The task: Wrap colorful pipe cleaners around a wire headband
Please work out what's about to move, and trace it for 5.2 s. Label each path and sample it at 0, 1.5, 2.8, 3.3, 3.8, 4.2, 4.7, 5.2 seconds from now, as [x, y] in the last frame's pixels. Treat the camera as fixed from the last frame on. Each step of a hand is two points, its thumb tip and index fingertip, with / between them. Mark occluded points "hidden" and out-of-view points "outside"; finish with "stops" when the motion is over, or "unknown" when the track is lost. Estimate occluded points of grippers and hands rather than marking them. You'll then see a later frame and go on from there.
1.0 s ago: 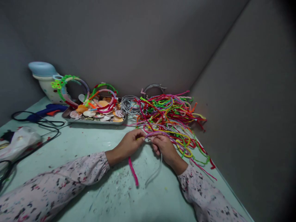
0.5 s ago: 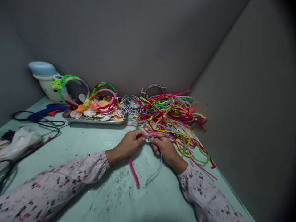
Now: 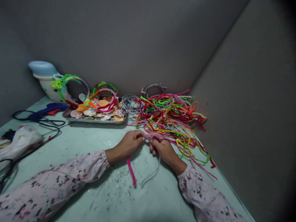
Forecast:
purple pipe cleaner: [168, 139] [173, 151] [174, 166] [173, 167] [175, 172] [171, 176] [171, 181] [169, 183]

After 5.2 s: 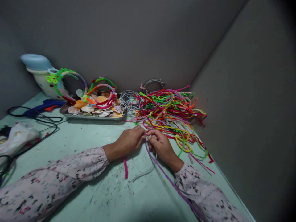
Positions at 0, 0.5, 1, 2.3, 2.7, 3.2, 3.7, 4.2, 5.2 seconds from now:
partly wrapped wire headband: [147, 138] [147, 135] [146, 133] [146, 136] [145, 140] [143, 144] [143, 142] [145, 134] [144, 128]
purple pipe cleaner: [167, 177] [170, 173] [179, 166] [149, 163] [149, 159] [147, 161] [149, 162] [158, 148] [161, 127]
left hand: [144, 136]/[145, 138] [145, 134]/[147, 136] [145, 133]/[146, 136] [146, 136]/[144, 139] [145, 139]/[142, 141] [142, 145]/[139, 145] [143, 143]/[139, 144] [144, 133]/[144, 136] [144, 128]/[142, 130]
right hand: [150, 137]/[148, 136] [150, 136]/[149, 134] [147, 135]/[146, 133] [149, 139]/[145, 136] [147, 142]/[143, 140] [147, 146]/[140, 144] [147, 145]/[140, 142] [159, 128]/[157, 123] [157, 129]/[153, 130]

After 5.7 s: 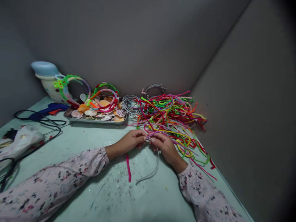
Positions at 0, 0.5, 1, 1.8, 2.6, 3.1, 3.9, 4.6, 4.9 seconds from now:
purple pipe cleaner: [166, 134] [166, 134] [166, 134] [167, 134] [168, 137] [169, 138] [180, 141] [170, 171] [171, 172]
right hand: [151, 139]/[149, 137] [150, 139]/[150, 140] [150, 140]/[150, 140] [150, 138]/[150, 138] [150, 141]/[148, 139] [152, 142]/[147, 138] [150, 146]/[146, 146] [150, 140]/[148, 141] [149, 141]/[147, 143]

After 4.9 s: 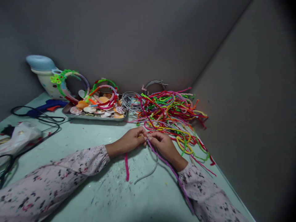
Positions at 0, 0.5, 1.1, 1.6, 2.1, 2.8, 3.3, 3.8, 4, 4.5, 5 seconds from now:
purple pipe cleaner: [172, 169] [172, 171] [170, 172] [168, 174] [169, 174] [170, 174] [170, 175] [170, 175] [171, 169] [170, 165] [172, 163]
left hand: [146, 139]/[147, 138] [147, 139]/[147, 139] [146, 139]/[147, 138] [146, 139]/[146, 139] [146, 139]/[147, 139] [146, 139]/[147, 139] [146, 139]/[147, 138] [147, 139]/[147, 138] [148, 137]/[147, 137] [148, 134]/[147, 136] [148, 132]/[147, 135]
right hand: [149, 138]/[147, 140] [149, 139]/[147, 142] [150, 140]/[146, 141] [150, 141]/[146, 141] [150, 142]/[146, 141] [150, 141]/[147, 140] [150, 142]/[146, 140] [150, 142]/[147, 141] [151, 137]/[148, 136] [152, 136]/[149, 134] [149, 137]/[147, 136]

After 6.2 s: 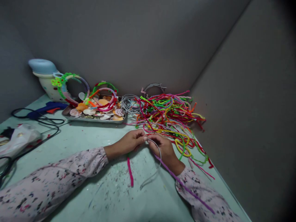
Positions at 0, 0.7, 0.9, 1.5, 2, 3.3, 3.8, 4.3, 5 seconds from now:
purple pipe cleaner: [176, 178] [171, 181] [161, 175] [151, 165] [150, 162] [163, 129] [164, 133] [163, 132] [163, 131]
right hand: [149, 141]/[147, 139] [150, 142]/[147, 139] [150, 143]/[146, 140] [151, 143]/[145, 140] [150, 145]/[145, 142] [164, 131]/[163, 123] [156, 131]/[151, 137] [153, 135]/[151, 140] [150, 136]/[151, 140]

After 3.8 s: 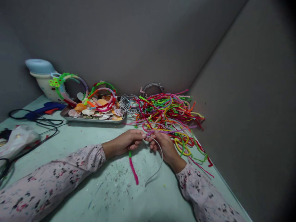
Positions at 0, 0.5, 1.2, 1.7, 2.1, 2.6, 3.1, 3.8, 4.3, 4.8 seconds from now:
right hand: [156, 130]/[151, 136] [153, 134]/[151, 139] [150, 136]/[150, 139] [150, 135]/[149, 137] [149, 135]/[148, 137] [149, 136]/[148, 136] stops

